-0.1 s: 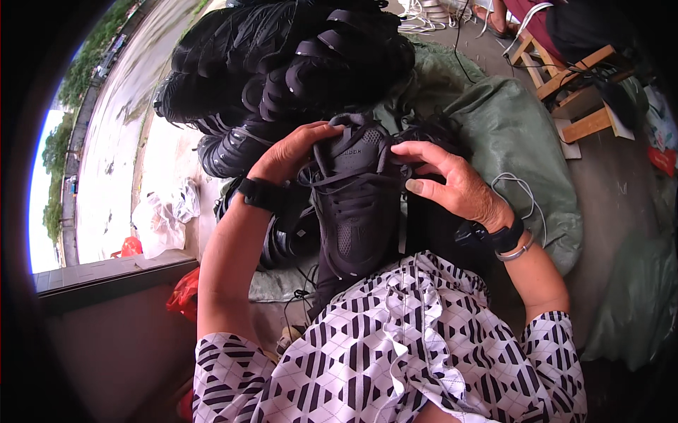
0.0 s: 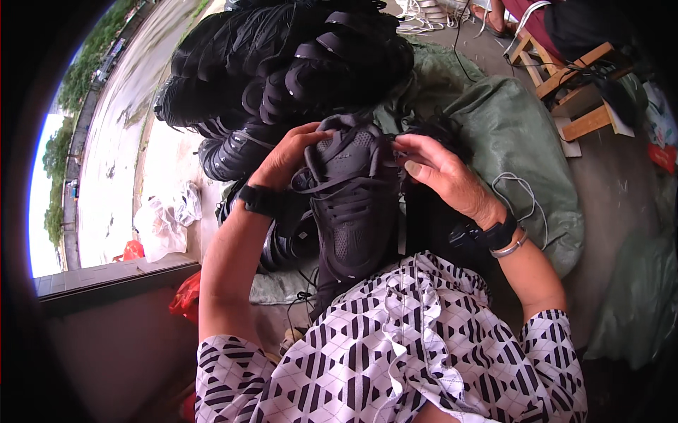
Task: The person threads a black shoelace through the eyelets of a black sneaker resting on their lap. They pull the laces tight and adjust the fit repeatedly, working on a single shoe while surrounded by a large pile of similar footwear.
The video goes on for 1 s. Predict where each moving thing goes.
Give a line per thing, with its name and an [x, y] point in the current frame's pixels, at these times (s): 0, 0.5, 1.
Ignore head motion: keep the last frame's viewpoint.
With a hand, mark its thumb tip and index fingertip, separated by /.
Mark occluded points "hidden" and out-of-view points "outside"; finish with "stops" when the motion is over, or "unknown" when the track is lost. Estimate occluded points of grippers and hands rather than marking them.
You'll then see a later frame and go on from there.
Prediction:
black laced sneaker: [353, 201] [323, 196] [348, 200]
left hand: [324, 133]/[337, 131] [283, 139]/[301, 133] [305, 122]/[342, 128]
right hand: [406, 172]/[395, 143] [399, 153]/[383, 154] [391, 138]/[376, 139]

